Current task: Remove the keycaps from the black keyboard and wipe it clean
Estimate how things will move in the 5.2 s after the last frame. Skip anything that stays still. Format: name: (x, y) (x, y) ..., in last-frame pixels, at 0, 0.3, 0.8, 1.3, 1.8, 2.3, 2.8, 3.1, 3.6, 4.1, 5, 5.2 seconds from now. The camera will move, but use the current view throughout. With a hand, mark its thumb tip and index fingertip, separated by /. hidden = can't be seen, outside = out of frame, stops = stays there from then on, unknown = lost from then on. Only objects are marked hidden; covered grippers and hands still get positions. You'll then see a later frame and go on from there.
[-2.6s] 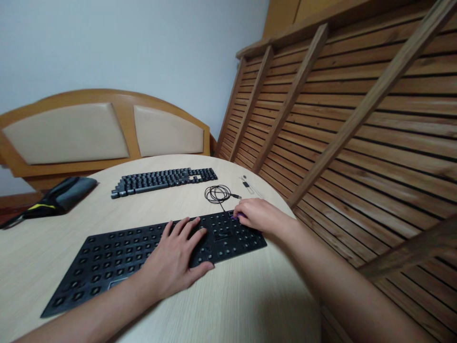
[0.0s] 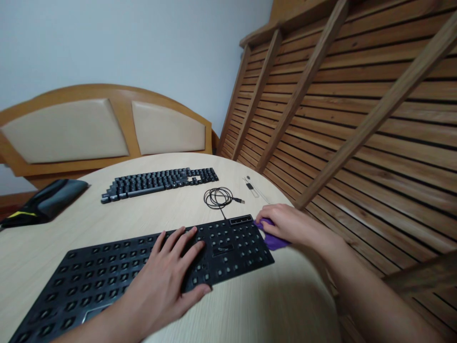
purple cleaning cloth: (271, 237) (261, 229) (243, 229) (245, 231) (245, 230) (250, 240) (255, 257) (255, 263) (259, 276) (278, 285) (257, 253) (250, 252)
right hand: (265, 223)/(258, 226) (253, 219)/(245, 221) (241, 230)/(236, 230) (242, 228)/(236, 228) (242, 229)/(236, 227) (241, 234)/(236, 228) (246, 251)/(240, 239) (248, 263)/(243, 246) (258, 282)/(248, 260) (272, 266)/(257, 261) (254, 236)/(240, 232) (243, 236)/(232, 238)

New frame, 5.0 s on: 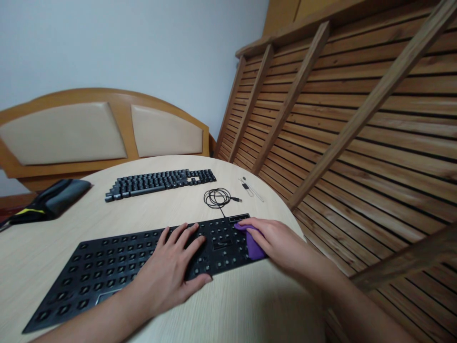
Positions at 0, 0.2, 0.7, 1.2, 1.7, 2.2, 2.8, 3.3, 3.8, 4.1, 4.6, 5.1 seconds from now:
purple cleaning cloth: (252, 243) (246, 243) (250, 243) (261, 239) (248, 228) (276, 243) (247, 245) (264, 243) (265, 252) (280, 246) (271, 236) (248, 223)
right hand: (250, 228)/(237, 225) (240, 229)/(230, 231) (244, 231)/(235, 232) (260, 226)/(252, 228) (243, 229)/(238, 230) (273, 221)/(271, 227) (254, 249)/(245, 253) (275, 240)/(271, 247) (265, 248)/(255, 252) (278, 232)/(272, 236) (268, 225)/(263, 227) (251, 223)/(249, 224)

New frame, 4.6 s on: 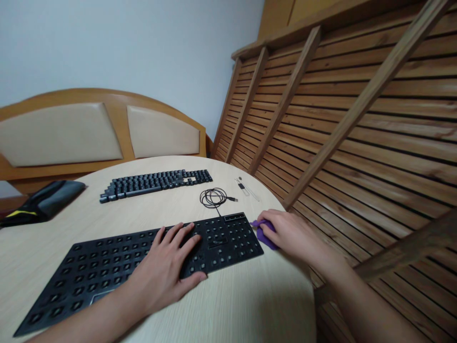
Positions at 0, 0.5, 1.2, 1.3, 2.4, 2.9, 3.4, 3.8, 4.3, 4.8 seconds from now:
purple cleaning cloth: (265, 234) (243, 221) (229, 218) (224, 222) (255, 222) (252, 223) (252, 219) (247, 226) (233, 234) (242, 233)
right hand: (263, 224)/(258, 226) (246, 222)/(244, 222) (233, 218)/(230, 220) (228, 224)/(225, 225) (253, 221)/(255, 223) (249, 223)/(245, 224) (247, 220)/(245, 220) (244, 228)/(241, 232) (232, 233)/(229, 236) (241, 234)/(235, 237)

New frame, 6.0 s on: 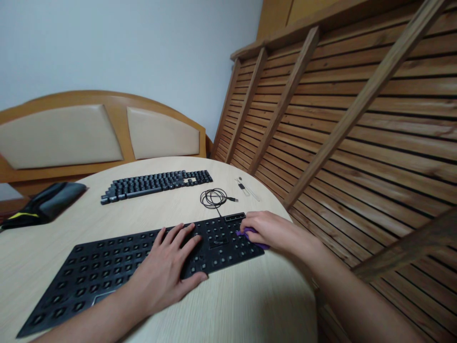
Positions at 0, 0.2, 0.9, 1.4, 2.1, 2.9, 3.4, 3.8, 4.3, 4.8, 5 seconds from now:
purple cleaning cloth: (251, 234) (253, 233) (257, 231) (252, 231) (248, 220) (256, 234) (266, 257) (271, 255) (252, 239) (256, 237) (235, 242)
right hand: (249, 233)/(243, 237) (254, 231)/(247, 235) (255, 224)/(249, 226) (250, 231)/(250, 233) (245, 219)/(243, 221) (246, 228)/(244, 236) (254, 245)/(248, 249) (265, 238)/(259, 242) (247, 241)/(244, 242) (255, 233)/(251, 238) (237, 243)/(231, 245)

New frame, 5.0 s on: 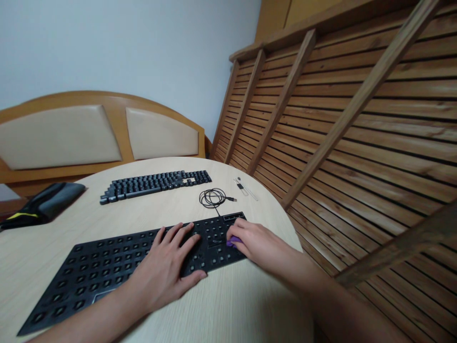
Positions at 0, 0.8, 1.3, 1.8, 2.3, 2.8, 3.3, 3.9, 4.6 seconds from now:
purple cleaning cloth: (233, 241) (237, 243) (253, 237) (261, 231) (257, 250) (264, 254) (267, 249) (277, 234) (269, 246)
right hand: (236, 242)/(229, 244) (239, 241)/(231, 246) (256, 237)/(249, 242) (262, 232)/(255, 234) (260, 250)/(255, 255) (262, 256)/(255, 258) (269, 252)/(263, 255) (274, 231)/(269, 232) (268, 244)/(259, 246)

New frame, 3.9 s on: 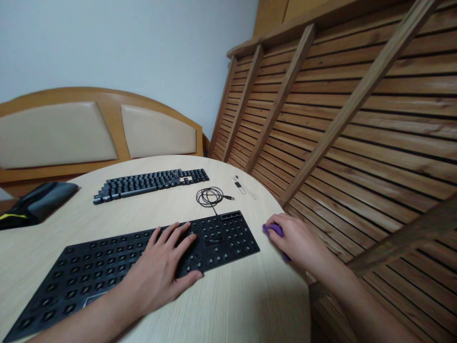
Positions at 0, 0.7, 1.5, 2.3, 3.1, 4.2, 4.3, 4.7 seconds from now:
purple cleaning cloth: (274, 232) (266, 244) (219, 214) (228, 249) (201, 217) (192, 263) (190, 274) (200, 249)
left hand: (199, 272)/(197, 238) (200, 272)/(198, 238) (198, 266)/(190, 237) (200, 266)/(189, 239) (182, 275)/(182, 227) (172, 287)/(181, 224) stops
right hand: (272, 230)/(266, 231) (266, 242)/(257, 244) (220, 215)/(214, 216) (235, 249)/(228, 253) (203, 218)/(197, 219) (193, 263)/(185, 267) (191, 275)/(188, 277) (193, 246)/(185, 246)

